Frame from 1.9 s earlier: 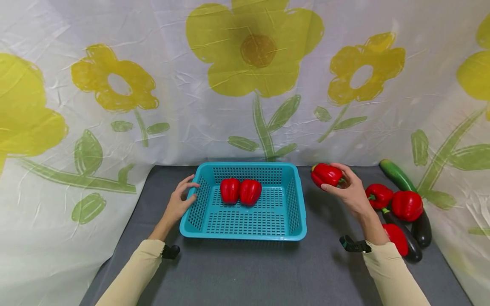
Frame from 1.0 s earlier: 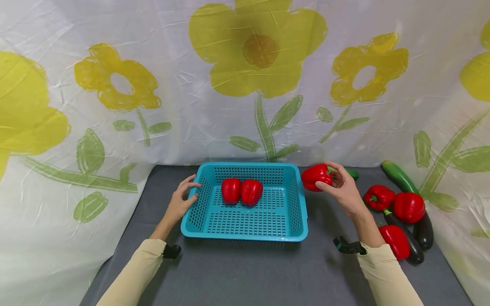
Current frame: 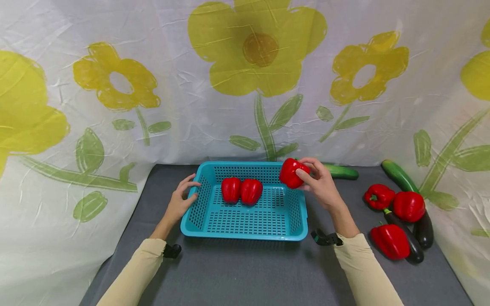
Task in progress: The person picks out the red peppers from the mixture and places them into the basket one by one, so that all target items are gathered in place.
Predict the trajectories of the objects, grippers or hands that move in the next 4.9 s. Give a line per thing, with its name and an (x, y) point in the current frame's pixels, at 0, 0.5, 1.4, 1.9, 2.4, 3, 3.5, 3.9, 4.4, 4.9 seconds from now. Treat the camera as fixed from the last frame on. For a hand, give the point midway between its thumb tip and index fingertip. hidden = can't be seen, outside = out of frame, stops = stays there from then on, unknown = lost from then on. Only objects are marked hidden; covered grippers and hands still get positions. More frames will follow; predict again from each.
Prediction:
red bell pepper: (293, 173) (281, 172) (271, 173) (271, 172) (272, 177) (269, 181) (271, 183) (271, 183) (271, 186) (271, 190)
right hand: (289, 167) (276, 169) (264, 172) (263, 169) (263, 170) (262, 173) (263, 175) (262, 176) stops

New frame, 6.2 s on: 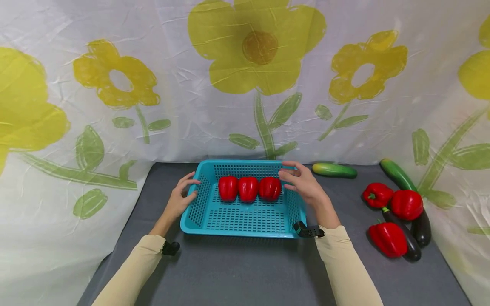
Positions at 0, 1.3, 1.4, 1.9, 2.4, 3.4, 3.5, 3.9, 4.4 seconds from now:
right hand: (273, 168) (308, 173) (311, 175) (326, 181) (345, 186) (374, 205) (375, 209) (376, 221) (373, 229)

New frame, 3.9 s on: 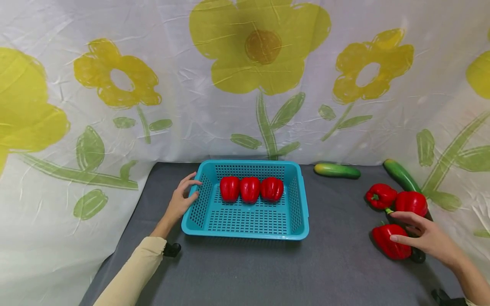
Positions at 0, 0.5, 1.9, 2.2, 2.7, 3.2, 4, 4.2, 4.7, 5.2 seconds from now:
red bell pepper: (391, 241) (391, 241) (371, 218) (363, 210) (351, 200) (338, 193) (315, 180) (311, 179) (289, 177) (265, 182)
right hand: (380, 222) (377, 230) (364, 208) (359, 202) (348, 195) (335, 189) (311, 174) (306, 174) (286, 171) (262, 174)

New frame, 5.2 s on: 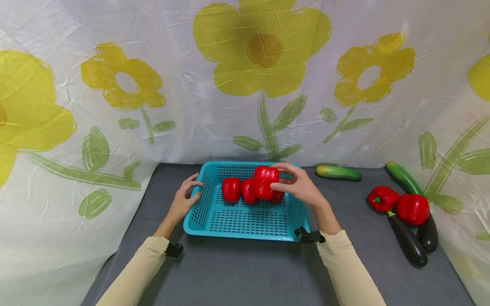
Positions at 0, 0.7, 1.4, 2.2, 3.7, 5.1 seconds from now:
red bell pepper: (266, 183) (246, 190) (235, 198) (230, 210) (230, 217) (231, 217)
right hand: (264, 176) (242, 183) (232, 191) (226, 203) (226, 202) (253, 186)

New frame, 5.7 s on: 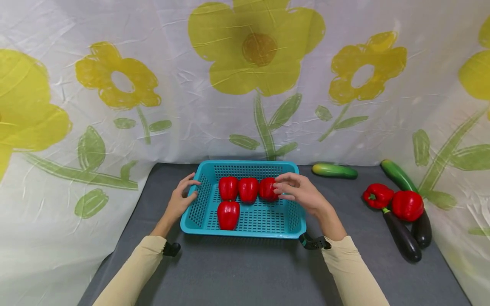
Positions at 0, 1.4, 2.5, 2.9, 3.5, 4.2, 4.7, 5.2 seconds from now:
right hand: (268, 183) (321, 192) (369, 186) (373, 182) (365, 182) (360, 184) (359, 187) (356, 186)

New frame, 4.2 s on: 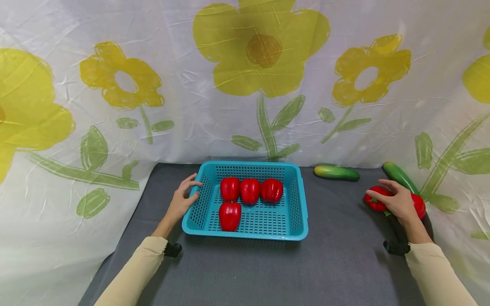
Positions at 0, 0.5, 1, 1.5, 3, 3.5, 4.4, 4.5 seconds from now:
red bell pepper: (378, 199) (373, 198) (374, 199) (370, 198) (345, 199) (333, 198) (328, 194) (326, 194)
right hand: (363, 186) (361, 189) (358, 188) (356, 190) (334, 192) (322, 193) (318, 192) (317, 192)

